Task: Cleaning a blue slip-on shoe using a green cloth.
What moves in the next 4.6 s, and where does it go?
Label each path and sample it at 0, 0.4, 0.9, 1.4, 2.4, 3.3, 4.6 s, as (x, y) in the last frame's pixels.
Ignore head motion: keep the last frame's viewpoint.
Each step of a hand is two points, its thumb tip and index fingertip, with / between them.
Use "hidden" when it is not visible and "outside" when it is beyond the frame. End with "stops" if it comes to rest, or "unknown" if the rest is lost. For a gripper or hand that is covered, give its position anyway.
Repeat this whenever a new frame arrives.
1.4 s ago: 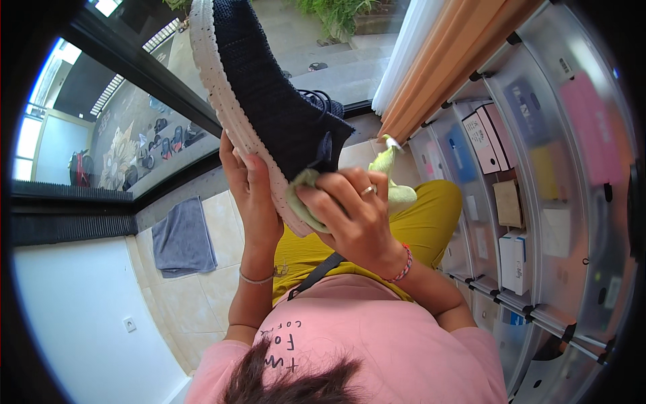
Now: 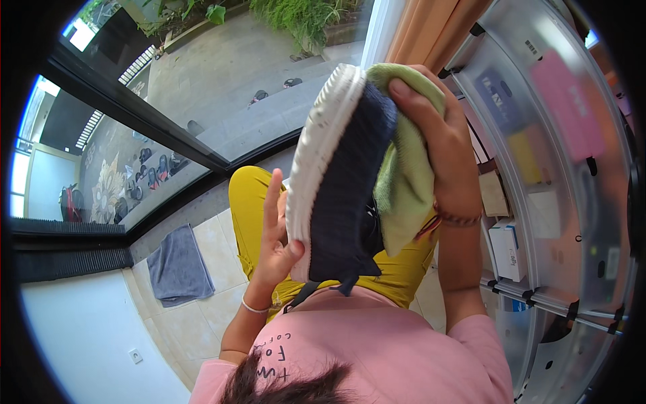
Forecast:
navy blue slip-on shoe: (338, 177) (319, 183) (328, 199) (319, 209) (303, 187) (311, 192) (303, 187)
light green cloth: (406, 157) (393, 161) (360, 145) (354, 158) (351, 196) (390, 101) (346, 121)
left hand: (299, 245)/(284, 178) (270, 215)/(313, 187) (273, 184)/(327, 177) (273, 177)/(324, 172) (257, 171)/(306, 162) (262, 170)/(305, 159) (263, 184)/(296, 160)
right hand: (392, 89)/(380, 81) (365, 139)/(373, 111) (337, 175)/(328, 155) (339, 183)/(321, 172) (362, 214)/(339, 200) (370, 133)/(358, 120) (352, 150)/(332, 142)

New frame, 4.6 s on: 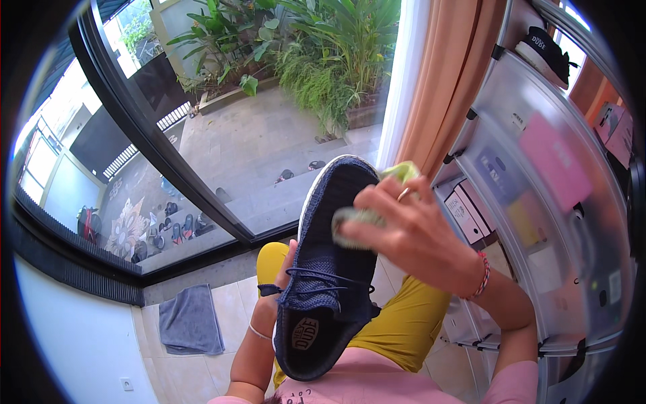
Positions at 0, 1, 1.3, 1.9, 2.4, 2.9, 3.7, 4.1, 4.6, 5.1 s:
navy blue slip-on shoe: (326, 265) (320, 267) (316, 262) (292, 248) (273, 238) (236, 262) (269, 249) (270, 245) (271, 249) (273, 240)
light green cloth: (363, 214) (375, 293) (353, 284) (368, 276) (353, 305) (355, 330) (344, 283) (348, 281) stops
left hand: (294, 259)/(322, 242) (280, 246)/(318, 243) (267, 248)/(313, 239) (246, 255)/(277, 237) (236, 259)/(265, 233) (222, 281)/(247, 239) (251, 267)/(262, 244) (252, 260)/(264, 239) (251, 262)/(259, 236) (255, 254)/(268, 233)
right hand: (367, 237)/(352, 230) (381, 258)/(361, 249) (365, 303)/(349, 290) (372, 298)/(363, 284) (360, 319)/(355, 309) (361, 320)/(338, 305) (351, 296)/(334, 282) (356, 290)/(340, 273) (353, 294)/(339, 278) (358, 288)/(345, 270)

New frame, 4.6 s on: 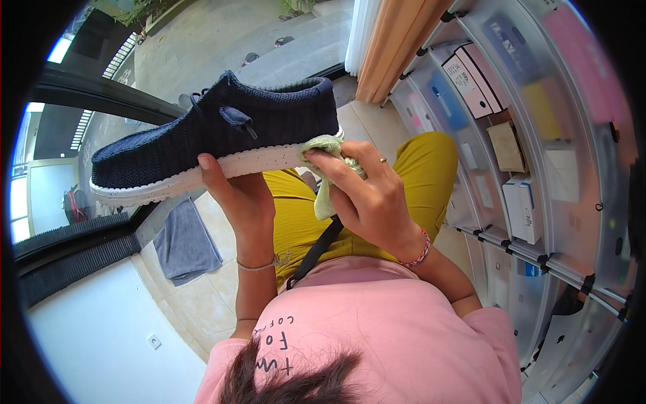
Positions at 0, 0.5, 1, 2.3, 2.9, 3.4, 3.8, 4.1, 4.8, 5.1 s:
navy blue slip-on shoe: (220, 136) (220, 125) (199, 99) (180, 127) (186, 129) (192, 122) (188, 123) (187, 121) (211, 132) (201, 129)
light green cloth: (325, 164) (328, 158) (322, 135) (326, 123) (346, 132) (317, 139) (315, 146) (302, 142) (337, 160) (344, 162)
left hand: (194, 163)/(205, 125) (198, 151)/(215, 117) (188, 115)/(205, 115) (175, 163)/(191, 100) (213, 155)/(233, 113) (220, 158)/(226, 109) (213, 155)/(227, 111) (227, 152)/(229, 117) (190, 169)/(208, 116) (170, 184)/(199, 119)
right hand: (337, 176)/(314, 156) (343, 167)/(321, 143) (340, 141)/(313, 115) (321, 132)/(302, 102) (349, 144)/(333, 123) (334, 153)/(311, 138) (324, 158)/(309, 143) (314, 156)/(296, 141) (350, 143)/(342, 117) (360, 129)/(361, 101)

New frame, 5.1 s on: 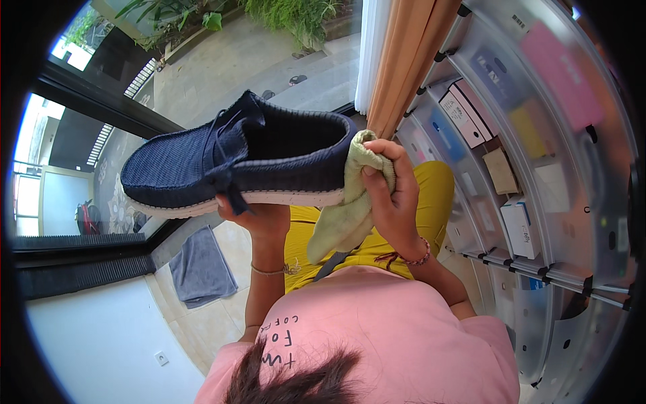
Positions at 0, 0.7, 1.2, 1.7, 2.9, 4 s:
navy blue slip-on shoe: (237, 162) (247, 175) (290, 166) (291, 174) (313, 162) (323, 206)
light green cloth: (353, 192) (373, 210) (355, 166) (341, 191) (367, 172) (390, 157)
left hand: (208, 205)/(236, 153) (237, 206)/(259, 174) (297, 224)/(306, 178) (305, 225)/(303, 174) (307, 200)/(280, 153) (302, 164)/(335, 173)
right hand: (365, 166)/(365, 144) (343, 157)/(328, 146) (339, 172)/(335, 146) (341, 197)/(335, 177) (357, 177)/(355, 155) (386, 130)/(380, 111)

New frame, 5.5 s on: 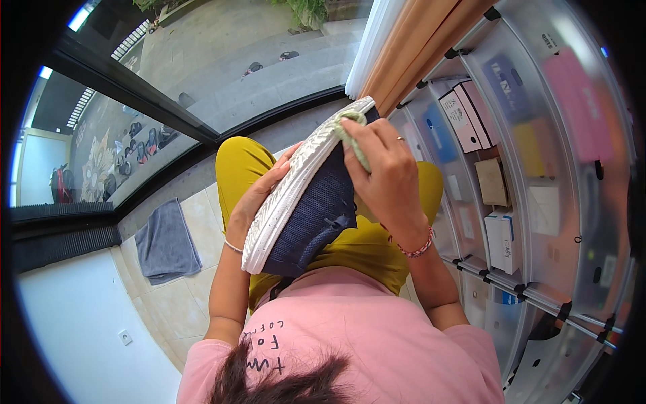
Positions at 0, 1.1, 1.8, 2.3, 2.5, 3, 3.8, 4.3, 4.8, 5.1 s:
navy blue slip-on shoe: (308, 197) (309, 192) (313, 192) (312, 188) (305, 188) (311, 196) (316, 189) stops
light green cloth: (353, 138) (360, 151) (376, 150) (359, 155) (339, 181) (335, 168) (345, 141) (336, 133) stops
left hand: (286, 162)/(306, 146) (287, 162)/(305, 143) (294, 163)/(308, 138) (289, 156)/(300, 132) (284, 149)/(296, 130) (289, 159)/(307, 142) (287, 163)/(310, 148) (295, 166)/(314, 154) (297, 158)/(314, 146) (300, 159)/(316, 144)
right hand: (349, 152)/(345, 126) (345, 143)/(355, 133) (356, 136)/(368, 127) (341, 154)/(348, 146) (325, 170)/(337, 159) (340, 177)/(338, 127) (360, 138)/(370, 118) (342, 131)/(353, 102) (332, 159)/(345, 120) (334, 147)/(352, 126)

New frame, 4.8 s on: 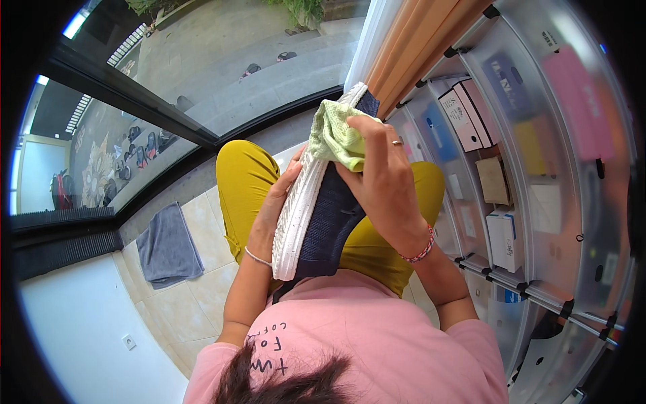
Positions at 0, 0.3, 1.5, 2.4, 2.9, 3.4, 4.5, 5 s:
navy blue slip-on shoe: (321, 192) (319, 195) (330, 189) (331, 194) (325, 197) (328, 188) (319, 164) (319, 158)
light green cloth: (339, 136) (339, 133) (384, 138) (376, 142) (349, 182) (350, 225) (338, 191) (329, 214)
left hand: (297, 162)/(314, 149) (300, 163)/(315, 147) (301, 164)/(313, 141) (304, 166)/(315, 142) (300, 163)/(312, 142) (293, 160)/(315, 143) (284, 137)/(305, 118) (282, 131)/(306, 114)
right hand: (332, 163)/(344, 123) (334, 150)/(352, 130) (381, 121)/(391, 112) (351, 139)/(375, 136) (326, 173)/(350, 177) (321, 238)/(341, 226) (329, 191)/(341, 188) (318, 220)/(331, 216)

